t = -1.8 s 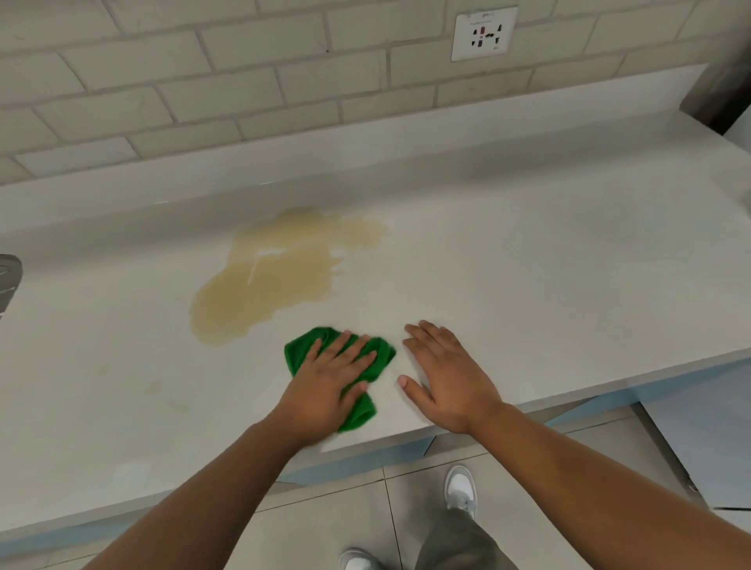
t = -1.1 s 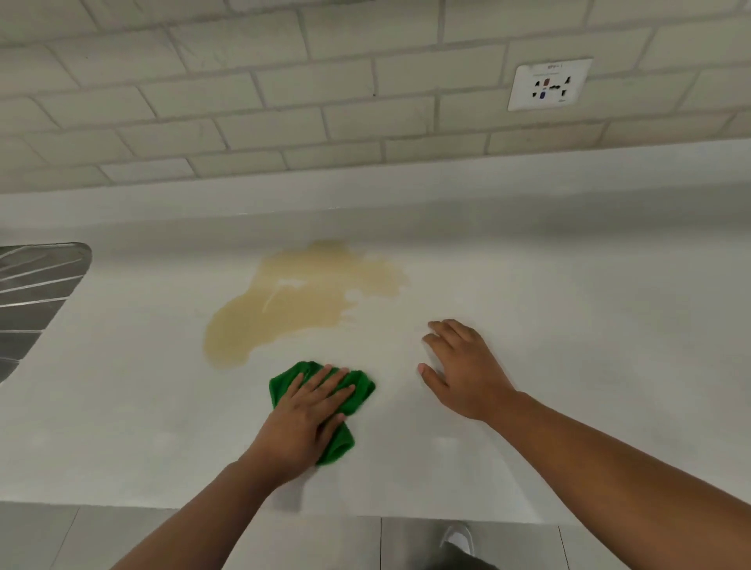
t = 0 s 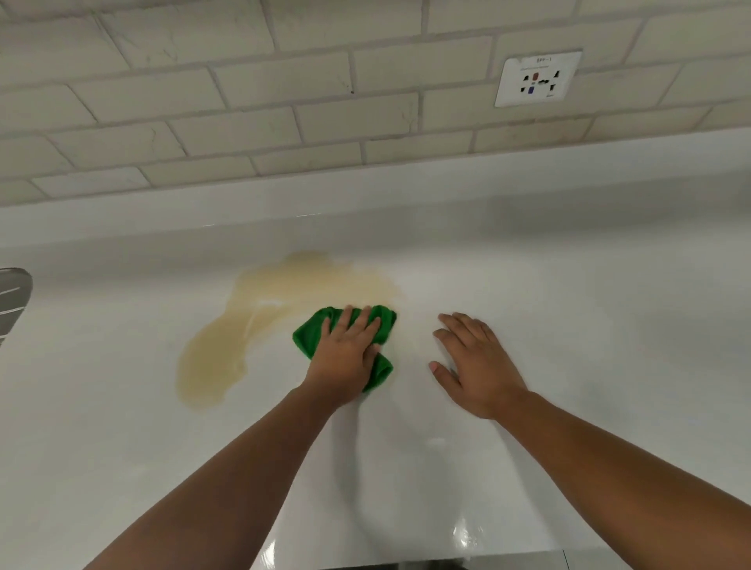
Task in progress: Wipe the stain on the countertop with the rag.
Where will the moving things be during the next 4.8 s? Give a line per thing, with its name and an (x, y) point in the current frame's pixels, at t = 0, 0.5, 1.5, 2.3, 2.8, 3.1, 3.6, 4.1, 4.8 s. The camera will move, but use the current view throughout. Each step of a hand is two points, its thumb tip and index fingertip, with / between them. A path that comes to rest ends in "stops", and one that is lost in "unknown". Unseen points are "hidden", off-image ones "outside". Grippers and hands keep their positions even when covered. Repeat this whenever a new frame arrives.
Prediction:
green rag: (347, 343) (324, 323) (384, 383) (354, 349) (451, 317) (444, 327) (432, 301) (401, 312) (425, 320)
left hand: (374, 342)/(376, 316) (352, 320)/(348, 297) (402, 398)/(416, 371) (376, 347)/(383, 325) (413, 300)/(442, 301) (335, 338)/(342, 327) (323, 340)/(326, 338) stops
right hand: (435, 361)/(439, 333) (434, 359)/(438, 333) (437, 358)/(449, 322) (439, 352)/(445, 329) (452, 325)/(445, 290) (419, 341)/(422, 318) (415, 311)/(413, 295) (392, 327)/(377, 317) (417, 329)/(409, 309)

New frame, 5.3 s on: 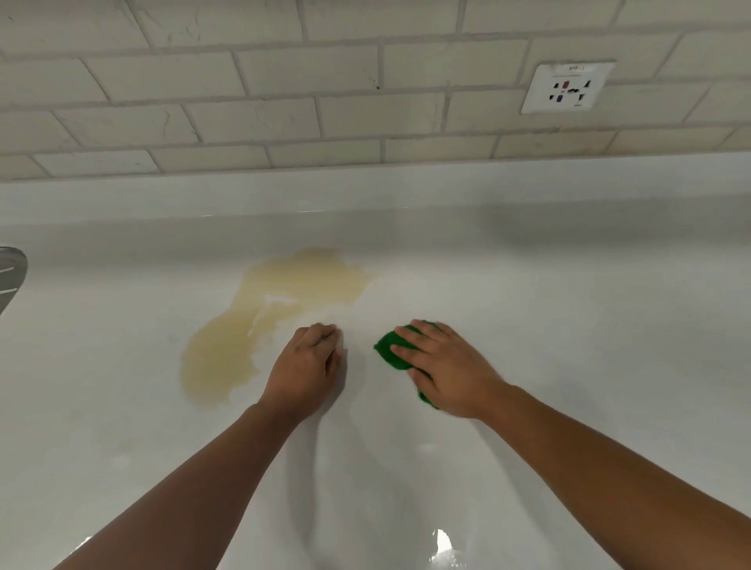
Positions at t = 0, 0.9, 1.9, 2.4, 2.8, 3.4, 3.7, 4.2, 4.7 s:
green rag: (417, 356) (487, 347) (388, 338) (414, 424) (431, 458) (425, 321) (387, 283) (399, 276) (393, 287)
left hand: (337, 349)/(335, 337) (328, 355)/(330, 330) (312, 381)/(319, 365) (310, 388)/(318, 365) (293, 405)/(304, 379) (320, 375)/(328, 346) (326, 364)/(328, 352) (328, 363)/(328, 353) (327, 358)/(330, 347)
right hand: (412, 370)/(397, 348) (483, 353)/(469, 332) (359, 363)/(344, 338) (374, 444)/(365, 405) (382, 464)/(390, 415) (388, 318)/(389, 295) (354, 289)/(346, 270) (365, 281)/(357, 262) (367, 295)/(353, 277)

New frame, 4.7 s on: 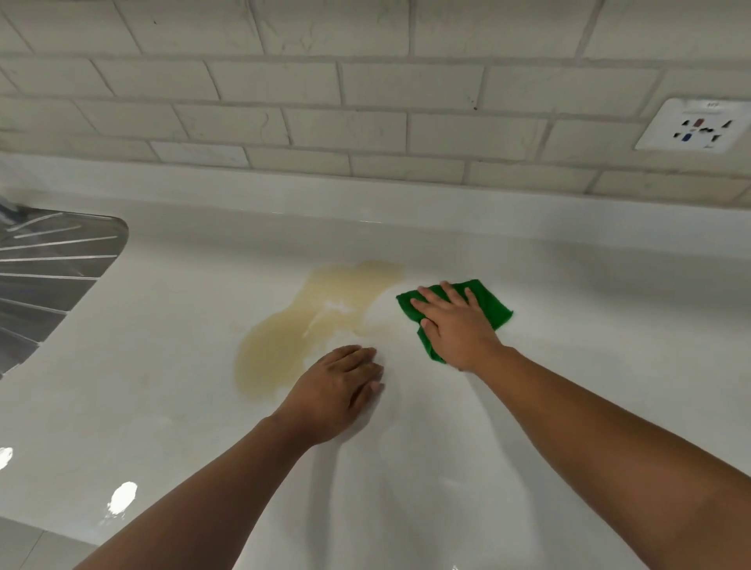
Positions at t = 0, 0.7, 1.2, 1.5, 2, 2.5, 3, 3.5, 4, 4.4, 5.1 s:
green rag: (454, 315) (405, 325) (410, 319) (380, 269) (432, 257) (370, 272) (355, 242) (390, 265) (335, 289) (360, 290) (314, 295)
left hand: (376, 379)/(380, 367) (436, 341)/(433, 313) (430, 330)/(440, 309) (398, 275)/(403, 256) (453, 260)/(456, 242) (397, 276)/(394, 255) (374, 245)/(377, 230) (410, 272)/(417, 254) (358, 295)/(365, 273) (376, 296)/(387, 277) (332, 300)/(344, 278)
right hand: (426, 319)/(414, 297) (483, 335)/(480, 324) (473, 328)/(476, 315) (464, 326)/(475, 307) (467, 322)/(478, 307) (465, 321)/(476, 305) (465, 322)/(476, 307) (461, 326)/(474, 306) (460, 323)/(473, 307) (445, 332)/(458, 317) (426, 343)/(439, 323)

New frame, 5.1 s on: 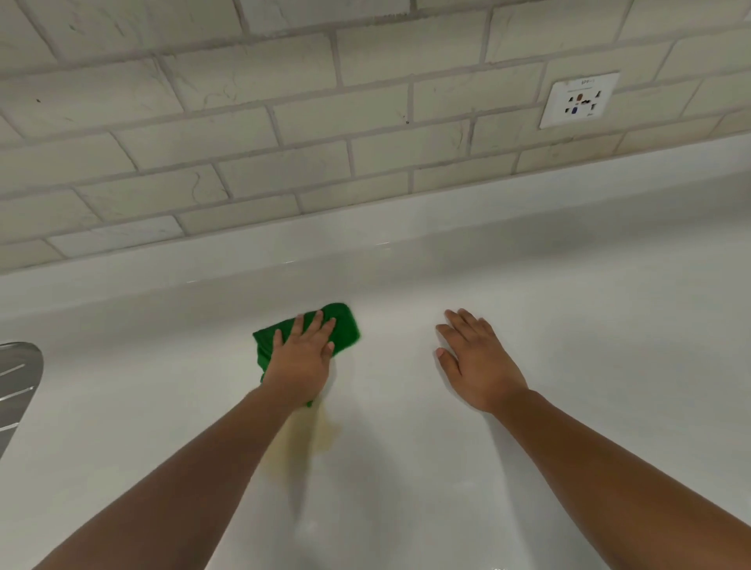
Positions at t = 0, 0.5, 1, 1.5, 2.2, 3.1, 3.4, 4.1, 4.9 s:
green rag: (306, 343) (364, 304) (372, 334) (291, 294) (242, 292) (198, 305) (111, 323) (224, 321) (236, 387)
left hand: (328, 340)/(329, 316) (386, 301)/(388, 281) (402, 333)/(401, 308) (314, 287)/(310, 272) (260, 288)/(264, 270) (219, 301)/(221, 283) (133, 309)/(127, 296) (247, 316)/(246, 296) (260, 394)/(275, 366)
right hand: (444, 346)/(440, 325) (445, 344)/(441, 326) (444, 341)/(441, 324) (440, 344)/(440, 330) (327, 302)/(332, 294) (305, 304)/(310, 299) (303, 304)/(313, 302) (315, 314)/(321, 302) (370, 360)/(371, 340)

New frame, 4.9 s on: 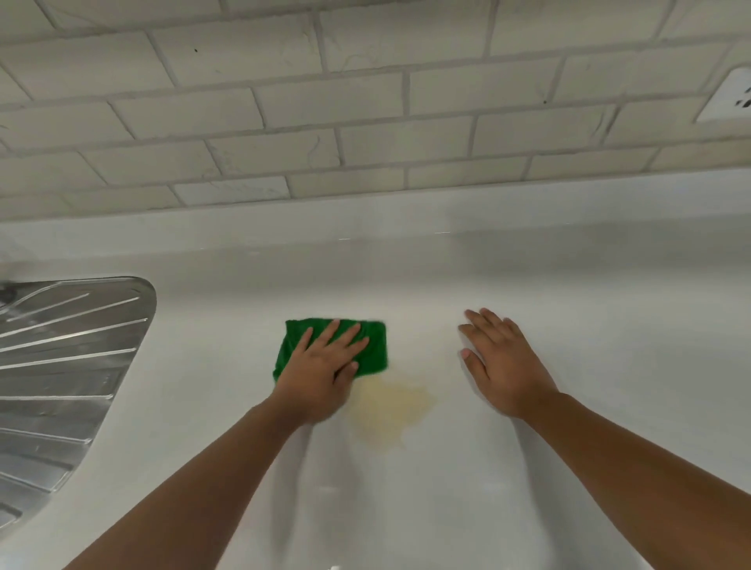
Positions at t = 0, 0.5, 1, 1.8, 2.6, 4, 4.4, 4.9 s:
green rag: (331, 351) (341, 345) (299, 339) (338, 321) (417, 344) (567, 333) (507, 369) (550, 479)
left hand: (354, 362)/(365, 337) (374, 346)/(373, 320) (332, 332)/(329, 310) (372, 318)/(368, 295) (449, 347)/(450, 320) (607, 345)/(595, 314) (539, 377)/(526, 346) (574, 496)/(569, 449)
right hand: (467, 348)/(463, 327) (468, 349)/(462, 326) (469, 349)/(462, 325) (470, 346)/(462, 325) (526, 368)/(519, 347) (708, 396)/(686, 367) (716, 419)/(673, 379) (668, 425)/(625, 381)

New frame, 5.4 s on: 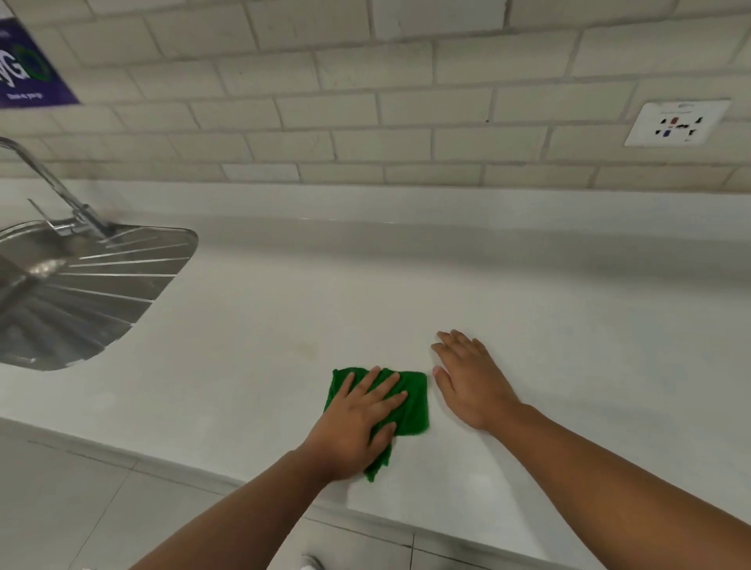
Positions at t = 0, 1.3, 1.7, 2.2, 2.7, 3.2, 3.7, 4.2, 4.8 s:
green rag: (377, 411) (239, 337) (209, 406) (201, 381) (52, 392) (151, 358) (206, 271) (244, 265) (263, 233)
left hand: (392, 424)/(402, 391) (258, 338)/(262, 319) (216, 418)/(240, 391) (215, 391)/(232, 366) (71, 388)/(81, 369) (163, 361)/(180, 339) (220, 267)/(224, 253) (253, 269)/(266, 256) (277, 225)/(266, 220)
right hand: (437, 366)/(434, 343) (339, 379)/(360, 356) (310, 379)/(331, 360) (262, 377)/(284, 357) (188, 392)/(213, 368) (212, 352)/(238, 335) (250, 297)/(277, 280) (283, 271)/(307, 256) (324, 264)/(338, 247)

